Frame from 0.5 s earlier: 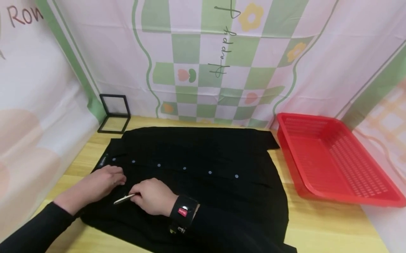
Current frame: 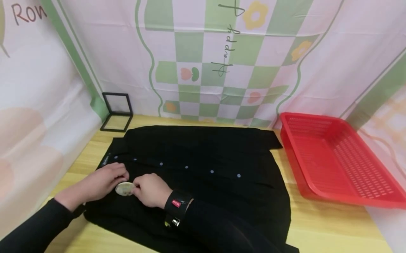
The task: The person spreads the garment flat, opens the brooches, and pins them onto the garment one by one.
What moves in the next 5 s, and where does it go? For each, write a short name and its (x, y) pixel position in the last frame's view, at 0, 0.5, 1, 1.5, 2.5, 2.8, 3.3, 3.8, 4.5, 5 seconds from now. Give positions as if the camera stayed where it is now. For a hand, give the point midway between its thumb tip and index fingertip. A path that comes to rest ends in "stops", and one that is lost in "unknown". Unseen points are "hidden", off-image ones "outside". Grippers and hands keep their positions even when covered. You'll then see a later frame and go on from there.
round cream patterned brooch: (126, 189) (126, 189) (128, 186) (128, 185) (129, 183) (129, 183) (130, 183) (129, 182) stops
right hand: (141, 192) (142, 192) (144, 186) (144, 186) (145, 184) (145, 185) (145, 186) (145, 186) (146, 185) (146, 180)

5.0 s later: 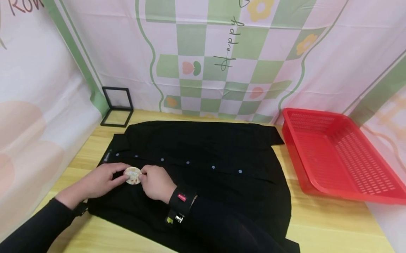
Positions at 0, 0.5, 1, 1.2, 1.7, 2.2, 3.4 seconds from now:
left hand: (140, 174) (139, 178) (135, 187) (134, 187) (133, 196) (138, 159) (159, 141)
right hand: (148, 176) (163, 180) (210, 205) (225, 213) (262, 233) (260, 185) (257, 138)

